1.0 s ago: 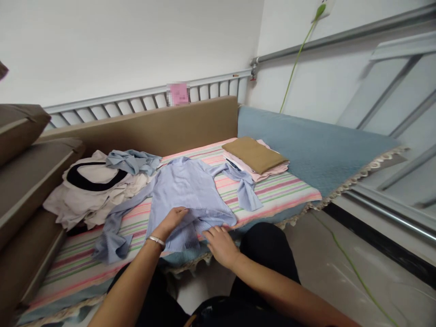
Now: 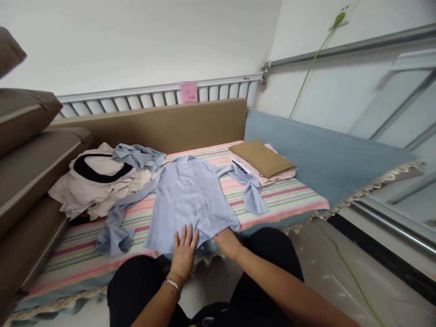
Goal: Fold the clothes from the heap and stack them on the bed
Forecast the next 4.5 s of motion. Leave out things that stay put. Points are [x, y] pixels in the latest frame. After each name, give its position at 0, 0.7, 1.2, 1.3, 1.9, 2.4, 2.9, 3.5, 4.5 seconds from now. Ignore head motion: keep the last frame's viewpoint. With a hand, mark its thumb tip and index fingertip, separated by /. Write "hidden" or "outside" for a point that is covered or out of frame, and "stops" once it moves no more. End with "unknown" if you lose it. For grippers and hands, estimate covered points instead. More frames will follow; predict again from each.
left hand: [190, 250]/[198, 232] [188, 249]/[198, 231] [186, 240]/[195, 231] [187, 244]/[196, 234] [190, 242]/[197, 231] [193, 230]/[196, 228] [195, 246]/[197, 245] [171, 248]/[169, 230] [199, 232]/[198, 217]
right hand: [213, 237]/[206, 234] [208, 242]/[207, 241] [206, 245]/[203, 246] [207, 245]/[204, 247] [207, 238]/[203, 240] [202, 248]/[202, 250] [234, 231]/[230, 230] [239, 226]/[235, 224] [241, 221]/[236, 216]

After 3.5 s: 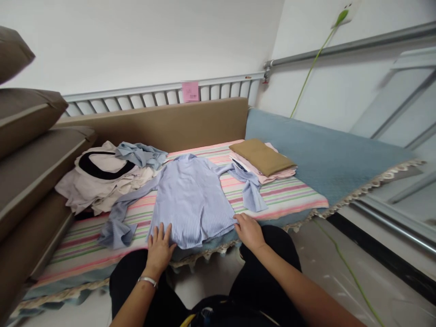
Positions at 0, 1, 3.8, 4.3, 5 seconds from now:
lavender-blue striped long-sleeved shirt: [191, 199] [190, 199] [185, 192] [185, 191] [182, 186]
left hand: [171, 243]/[170, 226] [199, 228]/[197, 213] unknown
right hand: [237, 223]/[234, 220] [240, 217]/[235, 212] [165, 173]/[166, 169] [189, 158]/[188, 156] [190, 164]/[188, 165]

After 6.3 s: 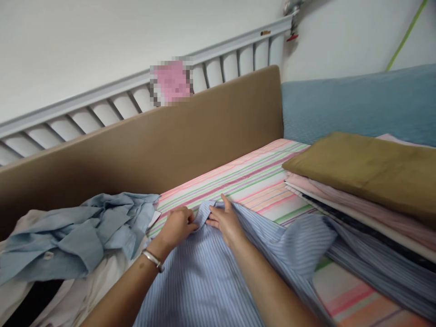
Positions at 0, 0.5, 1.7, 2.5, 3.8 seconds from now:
lavender-blue striped long-sleeved shirt: [208, 282] [212, 284] [200, 291] [200, 297] outside
left hand: [195, 224]/[193, 225] [195, 222]/[199, 222] [175, 217]/[176, 211] [155, 234]/[154, 235] outside
right hand: [209, 205]/[220, 195] [216, 214]/[203, 197] [215, 207]/[210, 198] [204, 222]/[204, 210] outside/[423, 316]

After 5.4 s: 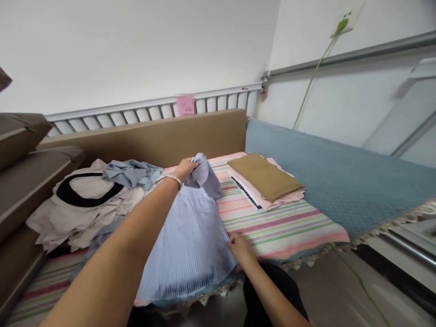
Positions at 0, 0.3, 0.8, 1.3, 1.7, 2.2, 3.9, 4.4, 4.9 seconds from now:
lavender-blue striped long-sleeved shirt: [187, 232] [180, 227] [175, 231] [173, 231] [174, 232] [176, 230] [175, 215] [178, 219] [180, 221]
left hand: [202, 165]/[201, 162] [187, 146]/[189, 143] unknown
right hand: [230, 243]/[230, 245] [218, 236]/[216, 236] [198, 258]/[188, 252] [209, 254]/[209, 258] [209, 290]/[216, 280] [218, 282]/[217, 288] [191, 238]/[187, 238] unknown

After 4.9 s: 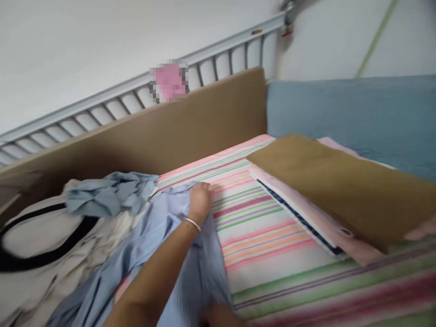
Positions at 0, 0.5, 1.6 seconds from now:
lavender-blue striped long-sleeved shirt: [184, 263] [174, 299] outside
left hand: [211, 191]/[210, 187] [138, 273]/[136, 255] outside

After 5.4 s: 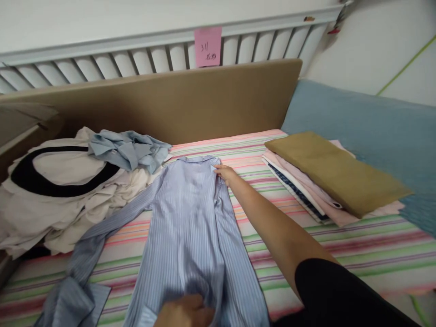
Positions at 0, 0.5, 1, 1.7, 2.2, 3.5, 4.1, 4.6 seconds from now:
lavender-blue striped long-sleeved shirt: [191, 236] [193, 236] [192, 234] [191, 244] [194, 253] [191, 287] [191, 284] [190, 265]
right hand: [212, 170]/[211, 166] [214, 171]/[213, 167] [216, 167]/[215, 163] [225, 237]/[218, 232] outside/[223, 288] outside/[253, 277] outside outside/[242, 303]

